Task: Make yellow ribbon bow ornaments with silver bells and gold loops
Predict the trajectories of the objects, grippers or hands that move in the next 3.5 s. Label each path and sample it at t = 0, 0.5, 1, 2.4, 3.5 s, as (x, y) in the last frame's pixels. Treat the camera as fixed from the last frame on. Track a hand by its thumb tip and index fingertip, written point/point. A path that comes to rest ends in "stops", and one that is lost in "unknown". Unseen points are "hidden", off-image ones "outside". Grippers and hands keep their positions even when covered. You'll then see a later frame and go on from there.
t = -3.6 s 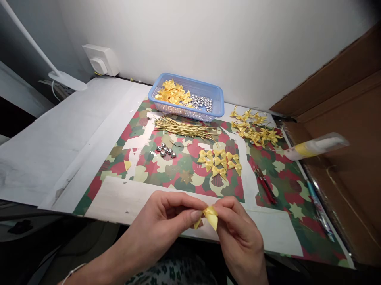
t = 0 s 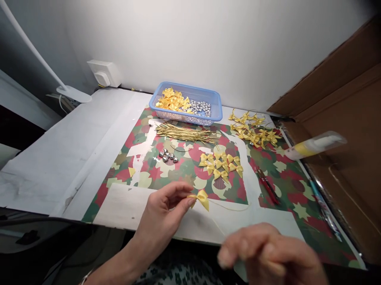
yellow ribbon bow: (199, 198) (188, 186) (198, 202) (199, 185) (195, 186)
left hand: (194, 194)/(193, 190) (181, 187)/(181, 183) (190, 200)/(194, 197) (175, 158)/(181, 159) (193, 202)/(193, 194)

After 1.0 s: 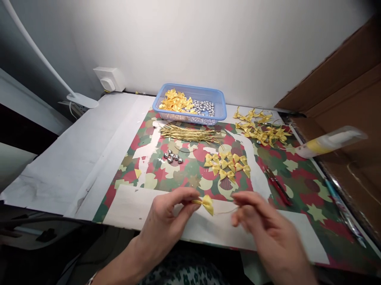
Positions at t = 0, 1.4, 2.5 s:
yellow ribbon bow: (204, 203) (206, 186) (201, 187)
left hand: (196, 202)/(200, 198) (180, 159)/(187, 160) (199, 204)/(200, 195)

